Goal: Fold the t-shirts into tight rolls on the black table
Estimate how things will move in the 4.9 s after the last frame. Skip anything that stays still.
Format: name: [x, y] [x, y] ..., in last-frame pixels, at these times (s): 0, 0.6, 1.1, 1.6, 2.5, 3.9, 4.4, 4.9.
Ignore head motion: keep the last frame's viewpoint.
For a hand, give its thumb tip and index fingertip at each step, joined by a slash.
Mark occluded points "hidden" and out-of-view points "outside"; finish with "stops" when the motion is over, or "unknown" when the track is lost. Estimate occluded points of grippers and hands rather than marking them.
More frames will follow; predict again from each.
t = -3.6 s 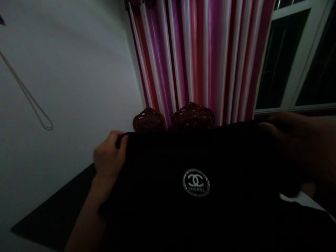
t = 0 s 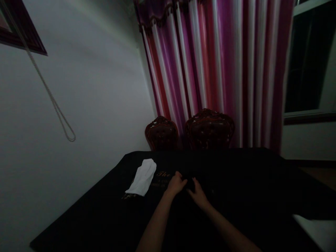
black t-shirt with Chanel logo: [192, 213] [199, 238] outside outside [253, 241] hidden hidden outside
white t-shirt with blue logo: [142, 178] [142, 178] [142, 178] [142, 178] [142, 178] [143, 176] [146, 173] [184, 243]
left hand: [184, 181]/[181, 178] [191, 207]/[190, 193] outside outside unknown
right hand: [188, 190]/[192, 179] [196, 204]/[195, 191] unknown

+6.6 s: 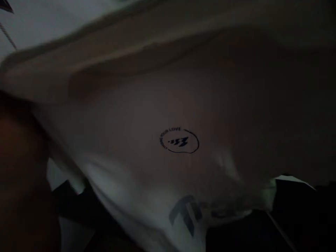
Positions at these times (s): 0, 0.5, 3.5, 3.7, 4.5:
white t-shirt with blue logo: [173, 181] [194, 174] [183, 187] [182, 187] [179, 182]

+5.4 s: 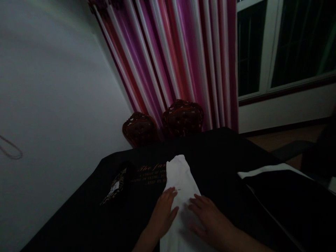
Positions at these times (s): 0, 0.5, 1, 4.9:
white t-shirt with blue logo: [183, 203] [186, 234] [189, 242] [268, 191]
black t-shirt with gold and white print: [117, 185] [117, 185] [117, 185] [166, 232]
left hand: [175, 208]/[177, 194] outside outside outside

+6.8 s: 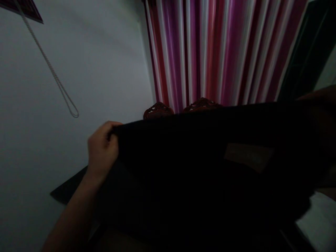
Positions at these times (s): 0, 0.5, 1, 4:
black t-shirt with gold and white print: [197, 172] [193, 170] [191, 169] [178, 179]

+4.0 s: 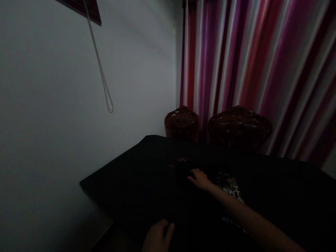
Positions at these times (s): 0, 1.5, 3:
black t-shirt with gold and white print: [213, 203] [227, 231] [254, 246]
left hand: [173, 215]/[172, 219] [214, 224]/[214, 204] [201, 211]/[197, 210]
right hand: [188, 178]/[190, 173] [223, 208]/[220, 192] outside

